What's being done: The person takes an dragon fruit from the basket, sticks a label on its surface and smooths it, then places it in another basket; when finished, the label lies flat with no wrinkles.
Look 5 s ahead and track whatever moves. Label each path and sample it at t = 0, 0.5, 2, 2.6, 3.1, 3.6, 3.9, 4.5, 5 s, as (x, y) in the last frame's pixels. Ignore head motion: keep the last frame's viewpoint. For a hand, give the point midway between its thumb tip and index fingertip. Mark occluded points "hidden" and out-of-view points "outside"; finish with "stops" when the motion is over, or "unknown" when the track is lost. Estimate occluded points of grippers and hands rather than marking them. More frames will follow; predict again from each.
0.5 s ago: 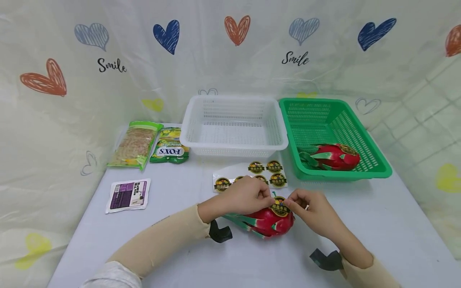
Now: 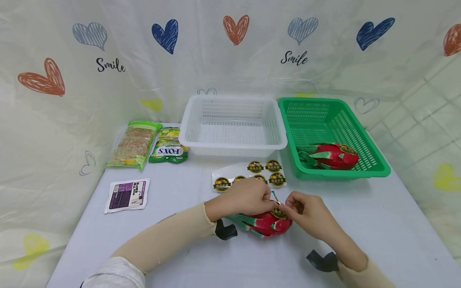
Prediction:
round black and gold sticker label: (278, 210) (279, 211) (277, 210) (279, 210) (279, 210) (278, 210) (278, 211) (276, 211) (288, 212)
left hand: (274, 207) (273, 206) (277, 215) (275, 207) (274, 207) (274, 208) (276, 204) (290, 146) (289, 137)
right hand: (290, 210) (288, 206) (295, 217) (293, 211) (284, 205) (273, 213) (274, 213) (275, 213) (285, 212)

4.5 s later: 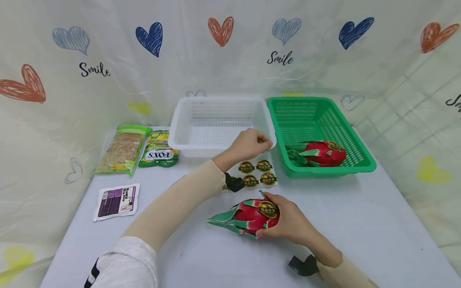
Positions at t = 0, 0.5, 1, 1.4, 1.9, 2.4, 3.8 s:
red dragon fruit: (251, 217) (261, 215) (287, 199) (305, 177) (320, 149) (322, 124) (308, 131)
round black and gold sticker label: (267, 210) (278, 210) (309, 195) (329, 173) (345, 142) (341, 116) (318, 125)
left hand: (278, 145) (277, 136) (283, 140) (281, 141) (280, 141) (280, 143) (282, 145)
right hand: (266, 212) (275, 210) (303, 196) (323, 174) (340, 145) (339, 120) (326, 127)

